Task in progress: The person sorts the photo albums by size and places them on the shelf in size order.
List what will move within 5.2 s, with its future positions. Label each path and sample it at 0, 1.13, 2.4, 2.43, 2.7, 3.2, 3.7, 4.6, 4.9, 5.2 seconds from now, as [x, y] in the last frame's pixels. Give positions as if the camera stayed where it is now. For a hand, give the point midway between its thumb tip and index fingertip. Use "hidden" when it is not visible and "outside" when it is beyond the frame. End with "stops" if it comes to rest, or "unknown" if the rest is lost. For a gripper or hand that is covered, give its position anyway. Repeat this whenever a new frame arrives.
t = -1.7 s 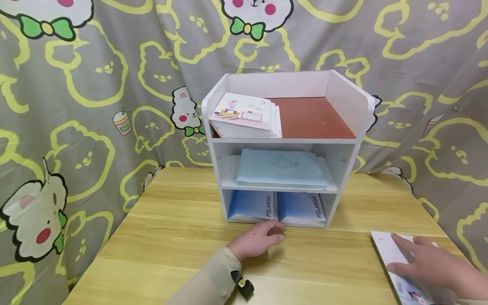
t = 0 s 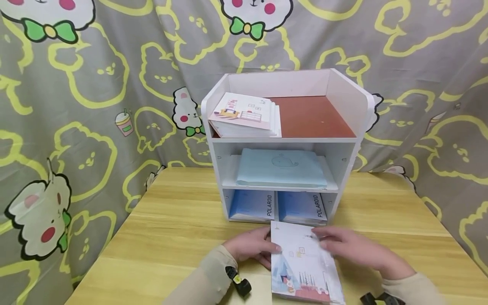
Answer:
white photo album with tent illustration: [303, 261] [297, 257] [308, 185] [310, 183] [317, 165] [317, 145] [318, 143] [310, 128] [308, 123] [307, 118]
left hand: [285, 246] [285, 240] [280, 196] [280, 194] [282, 173] [281, 159] [283, 160] [298, 175] [302, 175] [307, 173]
right hand: [319, 238] [326, 236] [347, 183] [347, 183] [355, 165] [379, 154] [310, 202] [353, 169] [348, 168] [337, 165]

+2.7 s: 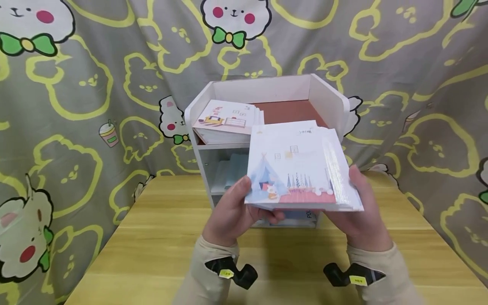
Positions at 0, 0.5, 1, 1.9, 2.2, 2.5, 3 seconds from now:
white photo album with tent illustration: [301, 166] [301, 147] [301, 145] [294, 130] [292, 126] [291, 121] [290, 119]
left hand: [265, 176] [264, 162] [266, 163] [281, 177] [285, 177] [290, 175] unknown
right hand: [334, 165] [356, 153] [291, 203] [331, 168] [328, 168] [318, 165] unknown

